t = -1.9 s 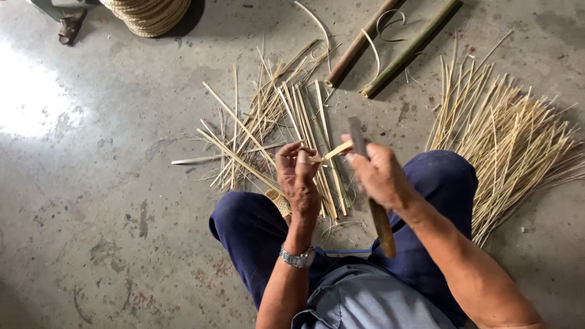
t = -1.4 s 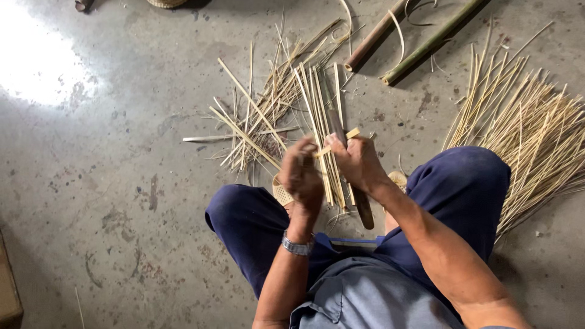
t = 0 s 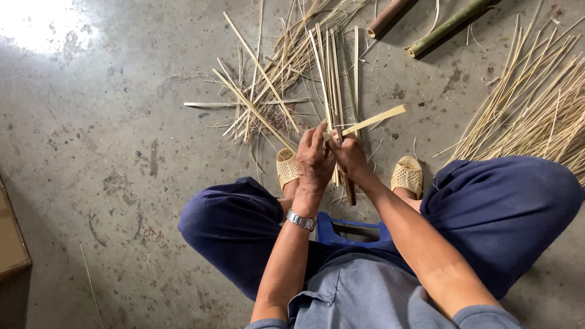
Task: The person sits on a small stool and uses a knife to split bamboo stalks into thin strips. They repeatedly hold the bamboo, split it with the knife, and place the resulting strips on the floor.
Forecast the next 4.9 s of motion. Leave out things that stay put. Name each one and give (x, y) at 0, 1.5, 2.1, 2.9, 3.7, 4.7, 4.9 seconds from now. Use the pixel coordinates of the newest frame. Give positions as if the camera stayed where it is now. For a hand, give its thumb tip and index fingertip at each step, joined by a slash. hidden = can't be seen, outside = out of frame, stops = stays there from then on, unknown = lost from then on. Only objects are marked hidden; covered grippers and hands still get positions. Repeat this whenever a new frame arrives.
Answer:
knife with wooden handle: (346, 175) (376, 152) (393, 162) (412, 166) (465, 163) (369, 197) (379, 201)
bamboo strip with greenish side: (324, 136) (285, 155) (277, 152) (391, 74) (184, 78) (237, 121) (251, 133)
flat yellow bamboo strip: (370, 122) (424, 106) (433, 130) (478, 133) (479, 143) (383, 124) (383, 124)
left hand: (330, 138)/(324, 121) (299, 141)/(296, 127) (292, 140)/(287, 127) (308, 160)/(303, 142) (196, 152)/(189, 140) (262, 133)/(268, 121) (264, 138)/(272, 126)
right hand: (330, 136)/(330, 134) (371, 126)/(371, 131) (387, 138)/(389, 141) (397, 136)/(397, 137) (453, 134)/(462, 133) (344, 181)/(345, 187) (352, 185)/(352, 190)

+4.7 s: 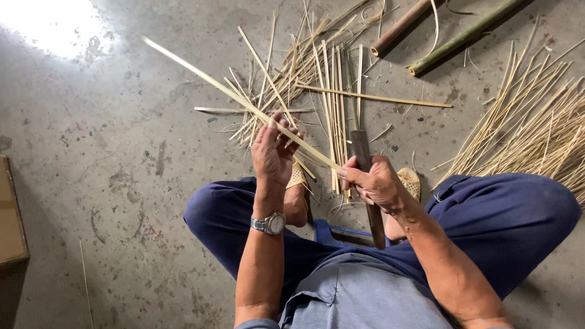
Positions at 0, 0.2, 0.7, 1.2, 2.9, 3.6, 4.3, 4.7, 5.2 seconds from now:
knife with wooden handle: (368, 187) (377, 191) (385, 173) (358, 155) (405, 189) (372, 176) (366, 195) (350, 201) (347, 201)
bamboo strip with greenish side: (251, 108) (263, 121) (270, 102) (296, 106) (261, 115) (348, 173) (342, 191) (335, 193) (334, 194)
left hand: (272, 123)/(279, 114) (274, 128)/(282, 119) (306, 136)/(309, 119) (318, 148)/(323, 129) (244, 117)/(237, 91) (350, 181)/(353, 145) (335, 193)/(340, 184) (334, 196)/(338, 188) (338, 197)/(340, 187)
right hand: (345, 171)/(346, 177) (353, 175)/(352, 180) (349, 162)/(349, 149) (334, 153)/(341, 156) (383, 161)/(376, 156) (356, 176)/(362, 169) (363, 209)/(354, 194) (349, 219)/(343, 193) (347, 218)/(340, 189)

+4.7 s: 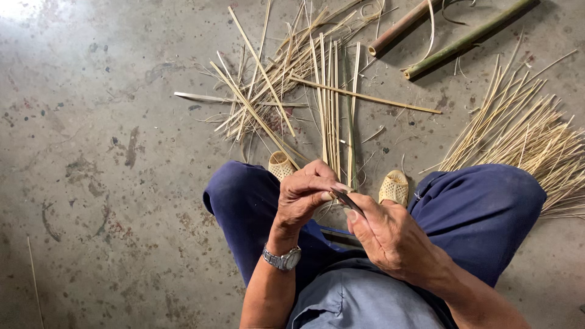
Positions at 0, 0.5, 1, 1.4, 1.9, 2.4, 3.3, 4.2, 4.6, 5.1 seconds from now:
knife with wooden handle: (350, 203) (348, 203) (348, 202) (347, 201) (344, 198) (332, 191) stops
bamboo strip with greenish side: (334, 195) (333, 195) (333, 195) (333, 195) (331, 192) (322, 187) stops
left hand: (333, 197)/(337, 189) (337, 198)/(339, 188) (336, 198)/(338, 187) (337, 198)/(339, 187) (334, 195)/(336, 184) (323, 189)/(326, 180) stops
right hand: (347, 222)/(343, 195) (347, 220)/(342, 190) (344, 219)/(340, 190) (345, 217)/(341, 191) (341, 214)/(340, 193) (333, 209)/(333, 191) stops

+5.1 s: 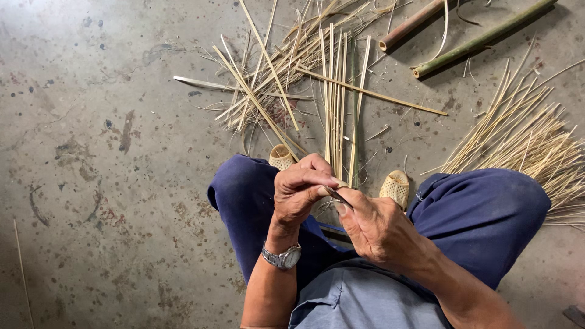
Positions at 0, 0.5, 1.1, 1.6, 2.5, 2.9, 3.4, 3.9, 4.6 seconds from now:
knife with wooden handle: (338, 196) (338, 197) (336, 197) (354, 196) (377, 220) (407, 270) (409, 266) (415, 255) (402, 228)
bamboo strip with greenish side: (328, 189) (328, 189) (330, 193) (346, 192) (371, 217) (403, 271) (417, 282) (422, 274) (416, 250)
left hand: (331, 192)/(333, 182) (330, 193)/(332, 183) (331, 193)/(333, 185) (346, 196)/(345, 188) (373, 220)/(368, 213) (407, 279)/(409, 264) (425, 293)/(421, 278) (429, 291)/(413, 270) (418, 258)/(407, 248)
right hand: (340, 214)/(337, 191) (338, 212)/(337, 194) (335, 211)/(340, 200) (355, 217)/(361, 206) (380, 240)/(390, 235) (403, 287)/(415, 267) (410, 289)/(423, 282) (420, 292)/(429, 282) (406, 263)/(419, 261)

